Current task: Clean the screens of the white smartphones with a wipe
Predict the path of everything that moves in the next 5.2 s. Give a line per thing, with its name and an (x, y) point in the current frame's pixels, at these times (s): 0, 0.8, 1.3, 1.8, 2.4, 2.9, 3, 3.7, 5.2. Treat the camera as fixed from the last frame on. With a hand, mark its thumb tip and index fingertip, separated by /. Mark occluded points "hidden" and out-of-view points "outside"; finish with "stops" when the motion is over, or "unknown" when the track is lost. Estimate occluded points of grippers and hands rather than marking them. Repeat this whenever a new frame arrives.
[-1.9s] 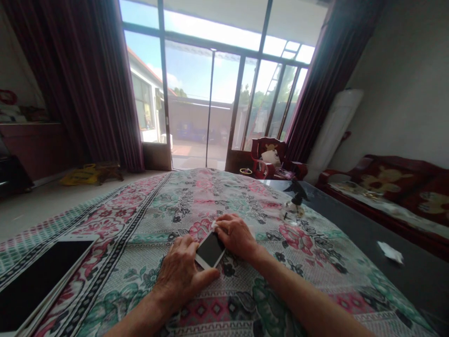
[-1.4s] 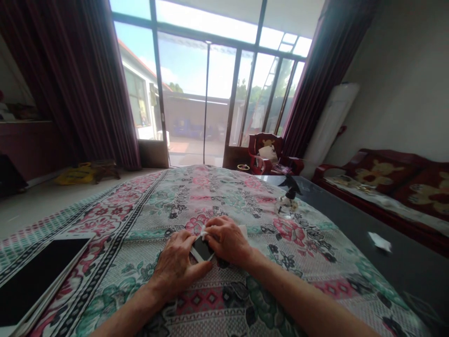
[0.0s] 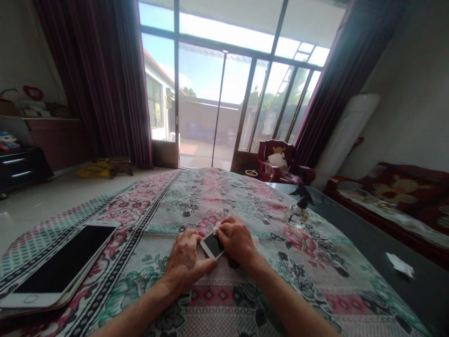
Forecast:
small white wipe: (217, 229) (230, 220) (215, 230) (208, 240) (217, 238) (235, 225) (229, 229) (231, 229) (230, 218)
right hand: (219, 230)/(217, 233) (232, 220)/(230, 223) (217, 234)/(216, 237) (212, 243)/(212, 244) (220, 239)/(221, 241) (237, 227)/(236, 229) (231, 233)/(230, 234) (232, 233)/(232, 235) (230, 217)/(231, 220)

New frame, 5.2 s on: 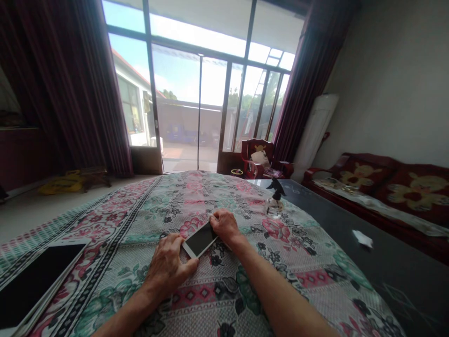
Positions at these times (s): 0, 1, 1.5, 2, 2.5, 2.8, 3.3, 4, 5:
small white wipe: (212, 218) (219, 231) (202, 245) (212, 232) (217, 229) (207, 236) (212, 222) (212, 222) (194, 234)
right hand: (212, 217)/(213, 220) (223, 233)/(221, 235) (204, 246)/(204, 250) (214, 234)/(212, 237) (219, 229)/(216, 233) (209, 238)/(206, 241) (215, 224)/(213, 226) (215, 223)/(212, 225) (197, 238)/(196, 239)

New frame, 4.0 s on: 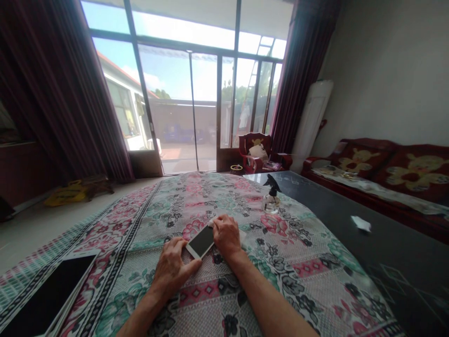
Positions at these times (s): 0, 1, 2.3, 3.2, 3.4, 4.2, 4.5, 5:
white smartphone: (202, 241) (199, 240) (201, 239) (195, 243) stops
small white wipe: (212, 223) (196, 236) (210, 224) (210, 228) (198, 227) (209, 228) (212, 246) (209, 236)
left hand: (196, 258)/(191, 246) (194, 255)/(187, 244) (193, 256)/(188, 241) (175, 258)/(179, 239) stops
right hand: (215, 223)/(212, 226) (199, 240)/(198, 241) (213, 224)/(210, 225) (213, 228)/(210, 229) (203, 229)/(198, 229) (212, 230)/(208, 234) (217, 248)/(211, 249) (214, 235)/(209, 237)

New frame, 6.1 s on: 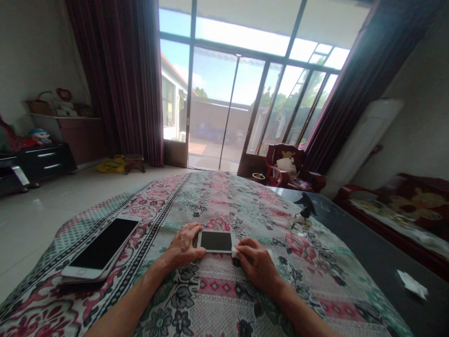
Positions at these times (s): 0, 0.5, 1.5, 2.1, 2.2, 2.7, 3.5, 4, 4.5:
small white wipe: (234, 252) (233, 237) (232, 249) (223, 237) (224, 240) (221, 233) (209, 231) (208, 240) (208, 240)
right hand: (240, 254)/(233, 254) (237, 238)/(232, 239) (238, 252)/(232, 252) (227, 237)/(222, 240) (228, 244)/(223, 247) (225, 234)/(221, 236) (213, 232)/(209, 235) (212, 246)/(206, 246) (212, 248)/(207, 249)

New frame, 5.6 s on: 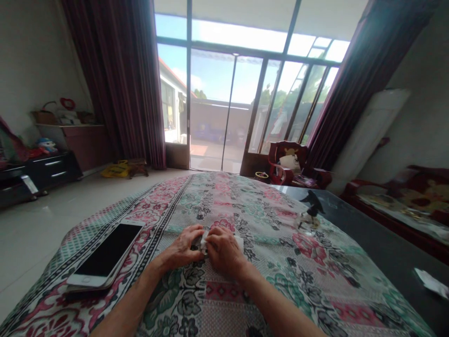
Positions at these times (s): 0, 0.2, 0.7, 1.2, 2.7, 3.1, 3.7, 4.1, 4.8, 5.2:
white smartphone: (220, 243) (218, 242) (219, 242) (219, 243) (221, 243) (220, 251) stops
small white wipe: (204, 242) (202, 234) (203, 247) (202, 242) (234, 235) (232, 245) (231, 249) (221, 240) (232, 249) (240, 265)
left hand: (200, 256)/(206, 235) (200, 255)/(206, 232) (197, 261)/(205, 235) (198, 259)/(207, 236) (205, 257)/(206, 234) (201, 257)/(207, 234) (206, 249)/(210, 237) stops
right hand: (208, 244)/(205, 246) (205, 237)/(202, 239) (207, 251)/(203, 253) (205, 246)/(202, 249) (238, 237)/(234, 238) (237, 245)/(236, 247) (235, 252)/(234, 256) (223, 240)/(224, 246) (234, 252)/(234, 257) (242, 267)/(241, 272)

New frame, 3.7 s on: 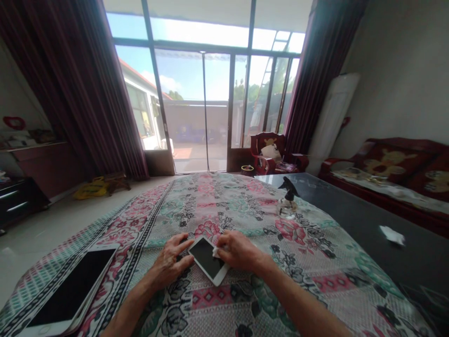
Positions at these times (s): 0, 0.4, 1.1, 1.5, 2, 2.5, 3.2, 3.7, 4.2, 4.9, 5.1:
small white wipe: (215, 251) (205, 244) (216, 251) (225, 265) (205, 247) (207, 255) (192, 245) (207, 276) (188, 248) (214, 275) (219, 265)
left hand: (191, 256)/(195, 243) (190, 256)/(194, 242) (191, 254)/(193, 241) (191, 255)/(193, 243) (191, 256)/(194, 244) (190, 257)/(194, 245) (186, 254)/(193, 247) (188, 253)/(194, 248) (183, 249)/(191, 249) (183, 252)/(192, 247) (183, 258)/(193, 252)
right hand: (219, 253)/(219, 257) (207, 243)/(209, 249) (219, 253)/(219, 258) (227, 267)/(227, 272) (207, 247)/(208, 251) (211, 256)/(209, 260) (196, 248)/(190, 251) (211, 279)/(207, 288) (191, 249)/(184, 252) (223, 279)/(214, 286) (228, 269)/(220, 275)

